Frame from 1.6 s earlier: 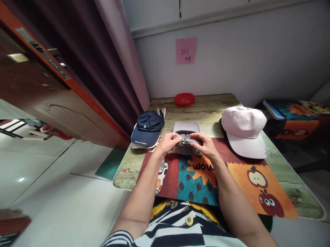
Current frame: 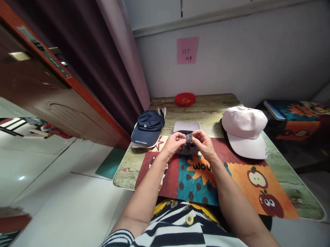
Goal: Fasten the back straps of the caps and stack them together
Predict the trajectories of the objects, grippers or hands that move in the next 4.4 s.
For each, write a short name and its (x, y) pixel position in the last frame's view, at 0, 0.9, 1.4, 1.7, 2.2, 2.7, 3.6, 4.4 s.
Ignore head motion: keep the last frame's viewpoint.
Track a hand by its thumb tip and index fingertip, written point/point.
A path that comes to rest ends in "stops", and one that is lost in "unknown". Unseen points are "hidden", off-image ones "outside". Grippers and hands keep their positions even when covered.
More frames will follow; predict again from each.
left hand: (187, 140)/(185, 138) (189, 144)/(189, 145) (191, 142)/(188, 145) (192, 141)/(189, 145) (190, 141)/(187, 141) (188, 142)/(187, 141) (189, 143)/(189, 143) (186, 144)/(186, 140)
right hand: (192, 138)/(192, 136) (192, 138)/(192, 138) (192, 139)/(192, 138) (194, 138)/(193, 137) (191, 139)/(191, 139) (191, 141)/(192, 144) stops

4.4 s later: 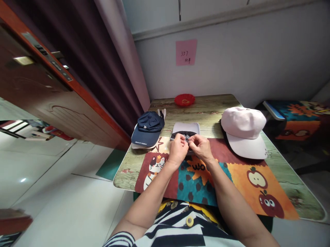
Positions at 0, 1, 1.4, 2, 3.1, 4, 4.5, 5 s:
left hand: (186, 144)/(185, 141) (187, 146)/(187, 144) (188, 144)/(188, 145) (190, 144)/(187, 143) (187, 145)/(186, 145) (180, 142)/(179, 142) (176, 142)/(176, 141) (185, 140)/(184, 136)
right hand: (191, 142)/(191, 144) (188, 143)/(191, 145) (189, 143)/(192, 145) (188, 142)/(191, 142) (186, 145)/(185, 141) (188, 144)/(187, 140) (188, 144)/(187, 140) (187, 144)/(185, 137)

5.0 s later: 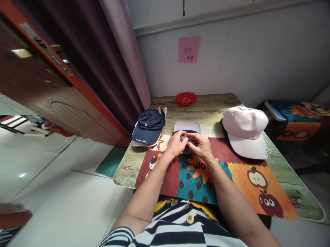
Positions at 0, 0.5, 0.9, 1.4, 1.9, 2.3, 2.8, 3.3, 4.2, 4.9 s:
gray cap with Always lettering: (187, 137) (186, 137) (186, 137) (186, 137) (186, 137) (186, 137) (186, 138) (192, 124) (213, 111) (247, 120)
left hand: (186, 139)/(185, 135) (188, 143)/(188, 141) (188, 142)/(185, 144) (183, 145)/(185, 144) (187, 144)/(187, 140) (180, 138)/(179, 129) (181, 150)/(184, 141) (176, 100)/(182, 102) (179, 129)/(179, 133) (184, 141)/(183, 144)
right hand: (188, 143)/(186, 135) (189, 141)/(189, 143) (190, 141)/(191, 143) (190, 140)/(192, 144) (189, 139)/(192, 144) (201, 134)/(197, 135) (202, 145)/(192, 139) (213, 112)/(206, 119) (228, 119)/(230, 116) (256, 133)/(263, 131)

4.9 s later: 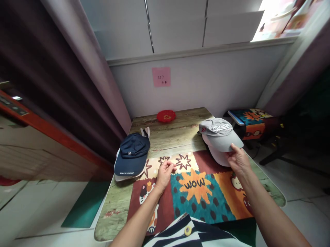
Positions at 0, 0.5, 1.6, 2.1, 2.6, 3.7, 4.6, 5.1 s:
gray cap with Always lettering: (221, 134) (222, 125) hidden (216, 133) hidden (221, 136) stops
left hand: (174, 164)/(173, 166) (173, 165)/(173, 167) (174, 165)/(174, 167) (174, 165)/(174, 167) (174, 166)/(174, 168) (174, 166)/(174, 168) (175, 167)/(175, 169) (160, 155)/(159, 155)
right hand: (230, 145)/(234, 142) (232, 138)/(235, 135) unknown

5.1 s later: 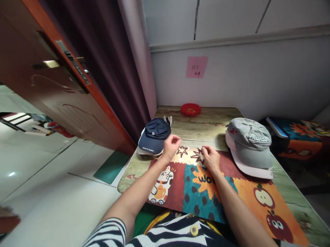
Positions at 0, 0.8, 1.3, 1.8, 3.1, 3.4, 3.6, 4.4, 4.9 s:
navy blue baseball cap: (155, 136) (156, 136) (154, 134) (156, 125) (201, 154) (209, 135) (204, 139) (198, 159) (202, 137)
left hand: (181, 140)/(179, 140) (151, 123)/(152, 124) (145, 120)/(148, 122) (146, 111)/(147, 113) (186, 134)/(188, 135) (203, 120)/(200, 118) (199, 120)/(196, 120) (179, 141)/(187, 141) (185, 121)/(188, 123)
right hand: (203, 148)/(202, 148) (202, 148)/(201, 149) (202, 149)/(200, 149) (202, 149)/(200, 150) (217, 150)/(214, 146) (220, 146)/(224, 141) (221, 145)/(223, 141) (217, 145)/(212, 144) (227, 126)/(223, 127)

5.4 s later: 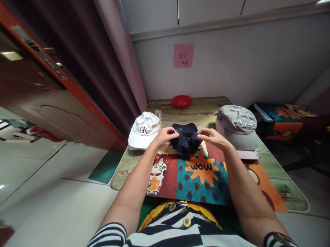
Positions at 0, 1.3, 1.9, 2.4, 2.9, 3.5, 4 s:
navy blue baseball cap: (186, 139) (189, 136) (183, 133) (181, 134) stops
left hand: (179, 136)/(177, 136) (184, 127)/(181, 124) (185, 125)/(182, 124) (180, 125)/(180, 124) (176, 130)/(176, 128) (178, 133)/(178, 130) (177, 133)/(178, 130)
right hand: (197, 138)/(197, 138) (203, 123)/(202, 125) (183, 123)/(183, 127) (185, 118)/(183, 125) (181, 132)/(182, 137) (182, 131)/(186, 138) (181, 132)/(182, 139)

